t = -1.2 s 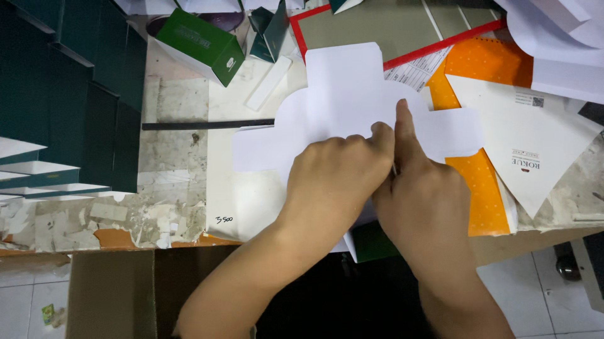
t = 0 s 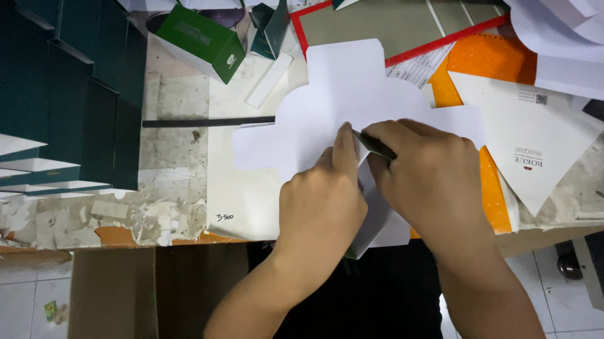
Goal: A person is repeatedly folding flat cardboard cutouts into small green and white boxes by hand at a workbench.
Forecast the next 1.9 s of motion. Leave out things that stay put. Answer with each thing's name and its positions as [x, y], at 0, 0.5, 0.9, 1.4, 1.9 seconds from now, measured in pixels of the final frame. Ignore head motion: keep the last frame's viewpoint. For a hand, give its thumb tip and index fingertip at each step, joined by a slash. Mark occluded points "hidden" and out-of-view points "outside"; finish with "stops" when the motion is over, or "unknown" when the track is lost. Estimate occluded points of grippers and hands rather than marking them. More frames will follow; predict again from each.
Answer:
green and white folded cardboard box: [372, 193] [340, 164] [107, 269] hidden hidden
flat white cross-shaped cardboard cutout: [354, 118] [354, 118] [354, 118] [354, 118] [353, 132]
left hand: [331, 182]/[341, 128] [331, 167]/[329, 126] [123, 277]/[65, 245] [317, 231]/[335, 202] [325, 204]/[337, 189]
right hand: [389, 155]/[373, 142] [350, 151]/[337, 149] [371, 253]/[363, 206] [383, 245]/[372, 215] [408, 204]/[388, 173]

